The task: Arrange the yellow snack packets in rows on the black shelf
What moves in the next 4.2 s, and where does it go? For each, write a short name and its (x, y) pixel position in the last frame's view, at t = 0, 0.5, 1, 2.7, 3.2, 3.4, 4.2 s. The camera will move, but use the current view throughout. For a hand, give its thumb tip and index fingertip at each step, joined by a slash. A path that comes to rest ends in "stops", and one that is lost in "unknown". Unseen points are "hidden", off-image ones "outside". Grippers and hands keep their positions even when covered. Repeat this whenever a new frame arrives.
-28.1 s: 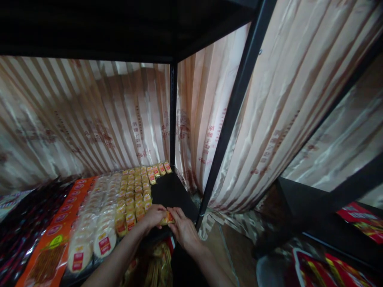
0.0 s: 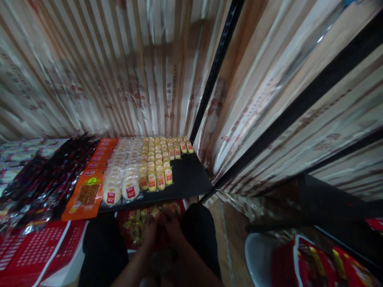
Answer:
yellow snack packet: (156, 214) (168, 212) (183, 193) (185, 150) stops
left hand: (157, 218)/(159, 219) (167, 217)/(167, 214) (179, 199)/(178, 193) (185, 154)/(184, 153) (183, 153)/(184, 153) (182, 154)/(182, 154) (188, 155)/(190, 151)
right hand: (160, 217)/(160, 213) (173, 220)/(171, 217) (187, 201)/(184, 194) (190, 155)/(188, 150) (187, 154)/(186, 149) (187, 155)/(186, 149) (186, 156)/(184, 151)

